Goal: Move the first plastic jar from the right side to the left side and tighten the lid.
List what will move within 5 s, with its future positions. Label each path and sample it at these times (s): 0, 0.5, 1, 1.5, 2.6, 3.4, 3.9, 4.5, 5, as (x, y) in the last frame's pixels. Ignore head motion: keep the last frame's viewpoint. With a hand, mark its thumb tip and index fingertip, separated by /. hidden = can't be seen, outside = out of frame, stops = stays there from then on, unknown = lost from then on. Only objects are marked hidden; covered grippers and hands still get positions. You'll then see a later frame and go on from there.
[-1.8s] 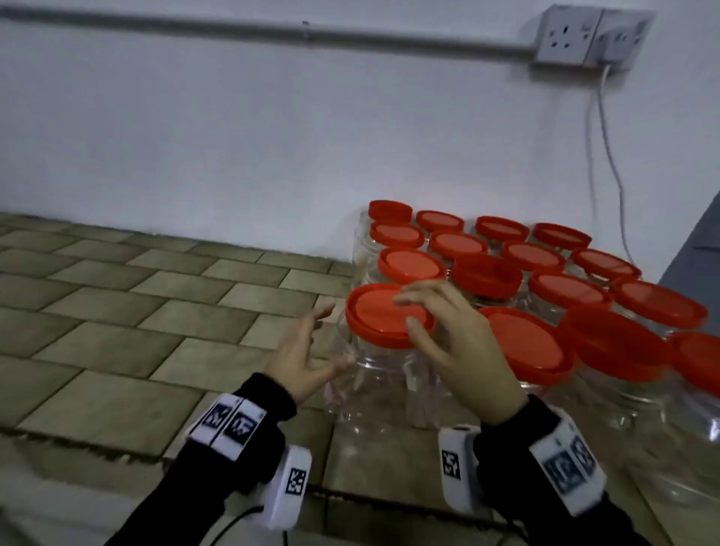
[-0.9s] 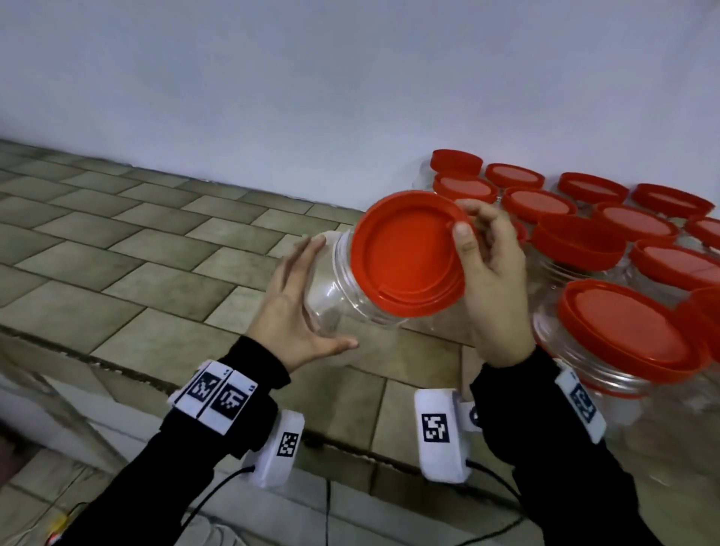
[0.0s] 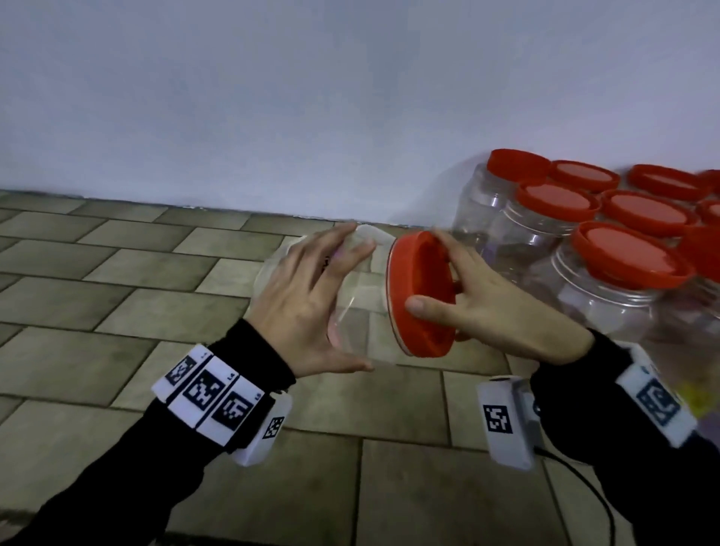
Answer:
clear plastic jar with pink label: (332, 295) (327, 266) (354, 238) (362, 251) (363, 250) (367, 256) (364, 251) (365, 250) (381, 213)
red jar lid with handle: (422, 294) (412, 274) (433, 255) (436, 260) (424, 258) (422, 257) (419, 253) (416, 247) (390, 165)
left hand: (384, 366)/(369, 241) (377, 333)/(377, 228) (406, 294)/(406, 214) (400, 314)/(409, 224) (397, 308)/(400, 231) (395, 300)/(398, 228) (390, 291)/(396, 219) (387, 286)/(391, 213) (382, 198)/(354, 172)
right hand: (405, 305)/(423, 219) (402, 287)/(421, 209) (419, 261)/(438, 199) (415, 301)/(445, 202) (407, 232)/(430, 221) (409, 287)/(422, 212) (400, 256)/(418, 212) (401, 262)/(421, 201) (412, 206)/(425, 200)

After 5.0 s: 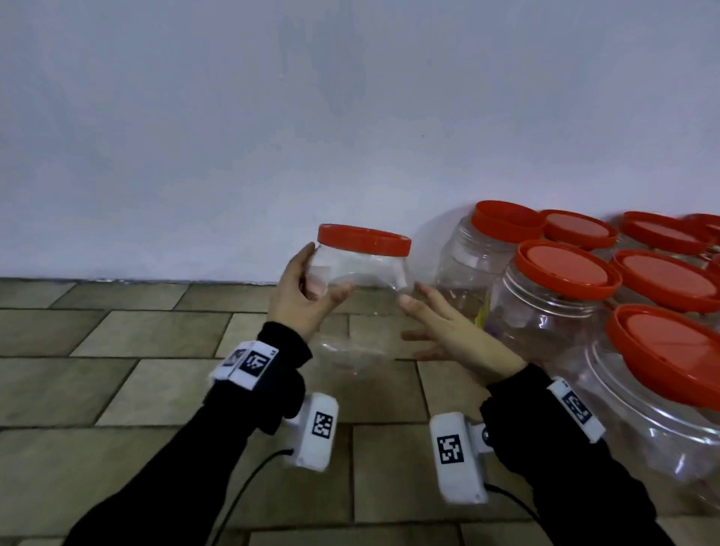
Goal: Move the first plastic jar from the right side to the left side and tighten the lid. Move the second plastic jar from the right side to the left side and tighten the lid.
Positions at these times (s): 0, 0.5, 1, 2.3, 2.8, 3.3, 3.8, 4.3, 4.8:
clear plastic jar with pink label: (357, 302) (379, 277) stops
red jar lid with handle: (364, 240) (381, 228) stops
clear plastic jar with yellow and purple label: (652, 439) (652, 439) (652, 439) (404, 416) (385, 413) (386, 405) (396, 395) (409, 397) (389, 390)
red jar lid with handle: (672, 352) (672, 352) (672, 352) (486, 356) (454, 370) (467, 387) (472, 381) (483, 385) (465, 379)
left hand: (358, 290)/(316, 242) (384, 272)/(339, 236) (457, 323)/(413, 255) (423, 501)/(368, 333) (418, 506)/(356, 331) (414, 486)/(385, 317) (427, 481)/(393, 319) (439, 485)/(410, 317) (412, 463)/(383, 309)
right hand: (398, 294)/(410, 275) (402, 267)/(421, 252) (439, 287)/(463, 223) (534, 307)/(524, 301) (451, 319)/(435, 316) (471, 481)/(439, 324) (447, 428)/(445, 304) (452, 368)/(458, 307) (465, 455)/(434, 320)

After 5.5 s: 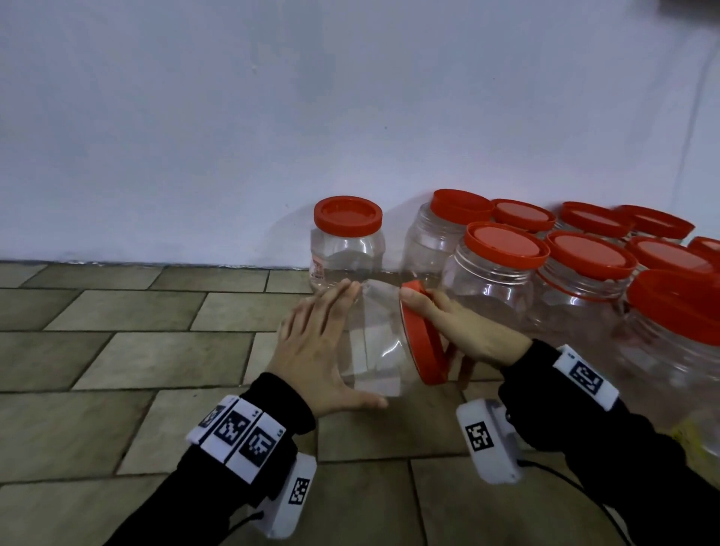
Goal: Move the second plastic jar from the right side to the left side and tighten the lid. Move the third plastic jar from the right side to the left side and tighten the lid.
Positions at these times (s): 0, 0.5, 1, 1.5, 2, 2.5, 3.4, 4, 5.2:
clear plastic jar with yellow and purple label: (362, 338) (354, 331) (348, 317) (355, 303) stops
red jar lid with handle: (424, 333) (416, 324) (389, 285) (349, 254) stops
clear plastic jar with small label: (491, 293) (491, 293) (491, 293) (491, 293) (491, 293) (487, 297) (434, 396) (449, 422) (427, 430)
red jar lid with handle: (506, 245) (506, 245) (506, 245) (506, 245) (506, 245) (527, 245) (486, 374) (510, 404) (483, 398)
left hand: (393, 405)/(363, 282) (377, 393)/(349, 269) (359, 354)/(320, 252) (340, 313)/(293, 260) (475, 319)/(457, 255) (487, 324)/(438, 264) (452, 469)/(420, 320) (476, 493)/(448, 335) (472, 502)/(429, 340)
right hand: (407, 290)/(410, 289) (398, 292)/(408, 281) (393, 283)/(398, 259) (378, 295)/(389, 241) (523, 273)/(522, 231) (535, 270)/(541, 248) (487, 328)/(472, 318) (514, 348)/(481, 313) (503, 418)/(476, 334)

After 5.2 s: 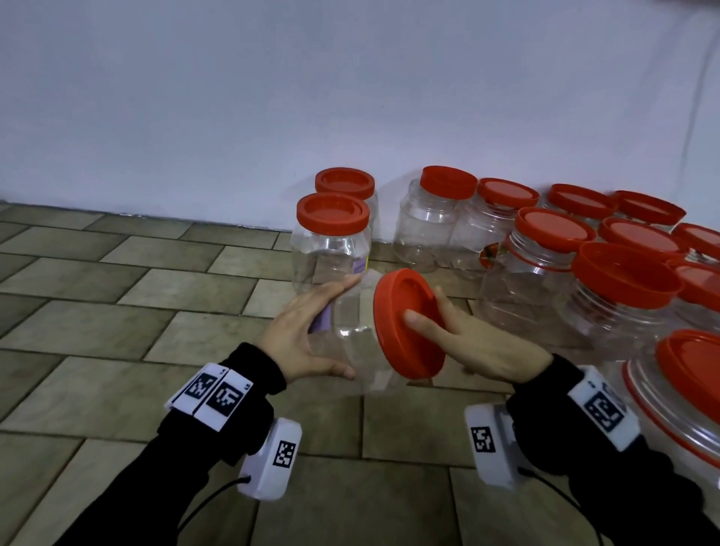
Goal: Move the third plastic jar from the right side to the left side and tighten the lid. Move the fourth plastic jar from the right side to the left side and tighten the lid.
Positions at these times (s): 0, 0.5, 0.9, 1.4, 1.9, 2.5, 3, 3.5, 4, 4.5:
clear plastic jar with small label: (351, 332) (340, 325) (347, 327) (319, 323) (303, 314) stops
red jar lid with handle: (409, 323) (402, 312) (407, 313) (350, 276) (304, 262) stops
clear round plastic jar: (430, 229) (430, 229) (430, 229) (430, 229) (430, 229) (430, 229) (428, 220) (443, 225) (451, 268) (419, 332)
plain flat red jar lid: (448, 182) (448, 182) (448, 182) (448, 182) (448, 182) (448, 182) (443, 182) (477, 169) (521, 213) (484, 288)
left hand: (368, 375)/(363, 269) (356, 372)/(351, 266) (360, 372)/(357, 269) (326, 348)/(293, 260) (304, 314)/(249, 241) (458, 245)/(436, 205) (450, 227)/(399, 195) (460, 240)/(409, 197) (483, 311)/(425, 220) (470, 403)/(417, 274)
right hand: (405, 326)/(420, 279) (397, 347)/(407, 251) (392, 356)/(395, 250) (345, 308)/(381, 240) (348, 294)/(370, 240) (465, 206)/(466, 182) (454, 190)/(451, 175) (480, 170)/(480, 159) (584, 184)/(573, 172) (505, 256)/(470, 283)

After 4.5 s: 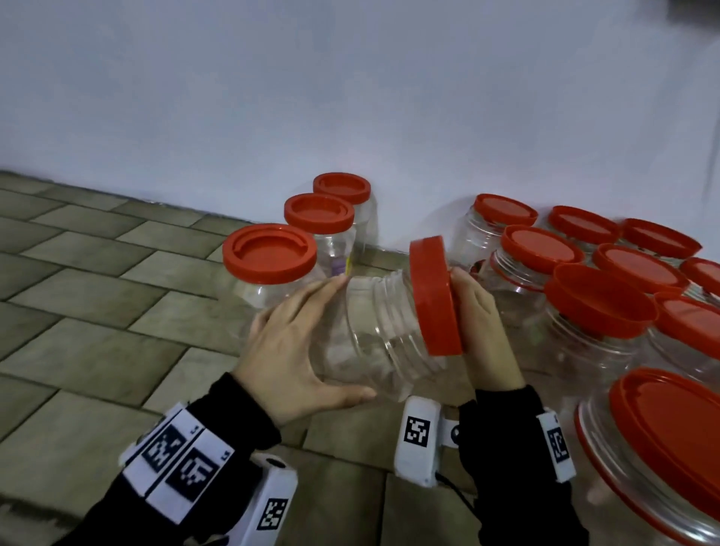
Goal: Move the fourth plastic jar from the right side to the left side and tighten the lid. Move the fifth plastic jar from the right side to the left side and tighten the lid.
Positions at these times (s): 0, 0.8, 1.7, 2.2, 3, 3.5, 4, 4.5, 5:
clear round plastic jar: (366, 332) (243, 384) (260, 396) (275, 421) (218, 400) (214, 387) stops
plain flat red jar lid: (435, 296) (315, 390) (321, 412) (343, 433) (251, 332) (204, 318) stops
clear plastic jar with red neck ring: (630, 501) (630, 501) (630, 501) (630, 501) (630, 501) (630, 501) (630, 501) (579, 484) (493, 409)
red jar lid with handle: (673, 441) (673, 441) (673, 441) (673, 441) (673, 441) (673, 441) (673, 441) (678, 431) (660, 420)
left hand: (375, 400)/(353, 271) (220, 461)/(262, 323) (237, 467)/(281, 332) (258, 507)/(299, 355) (176, 426)/(189, 322) (106, 385)/(129, 285) (374, 448)/(395, 383) outside/(578, 389) (574, 542)/(529, 379)
right hand: (452, 264)/(425, 290) (301, 467)/(309, 321) (290, 482)/(315, 338) (314, 408)/(343, 368) (216, 396)/(297, 299) (253, 372)/(291, 305) (492, 453)/(497, 380) outside/(715, 456) outside

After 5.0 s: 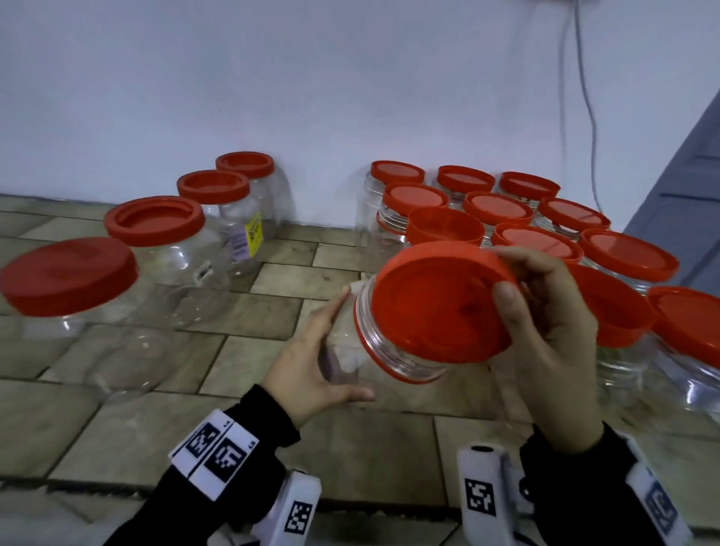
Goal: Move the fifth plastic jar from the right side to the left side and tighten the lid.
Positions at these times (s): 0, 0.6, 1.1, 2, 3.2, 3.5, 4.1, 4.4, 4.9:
clear plastic jar with red neck ring: (374, 338) (271, 338) (268, 334) (274, 337) (296, 340) (292, 317) (280, 280) (286, 280) (275, 258)
red jar lid with handle: (443, 302) (355, 315) (326, 324) (330, 319) (360, 323) (344, 306) (329, 280) (336, 279) (322, 248)
left hand: (380, 403)/(353, 287) (251, 393)/(250, 271) (251, 381)/(258, 271) (259, 372)/(268, 271) (310, 377)/(297, 274) (296, 351)/(294, 262) (283, 311)/(287, 240) (289, 308)/(294, 238) (286, 283)/(274, 215)
right hand: (503, 284)/(495, 253) (355, 283)/(349, 276) (282, 338)/(340, 260) (324, 390)/(310, 254) (330, 313)/(349, 261) (315, 289)/(335, 262) (309, 253)/(343, 233) (303, 241)/(334, 239) (293, 238)/(341, 217)

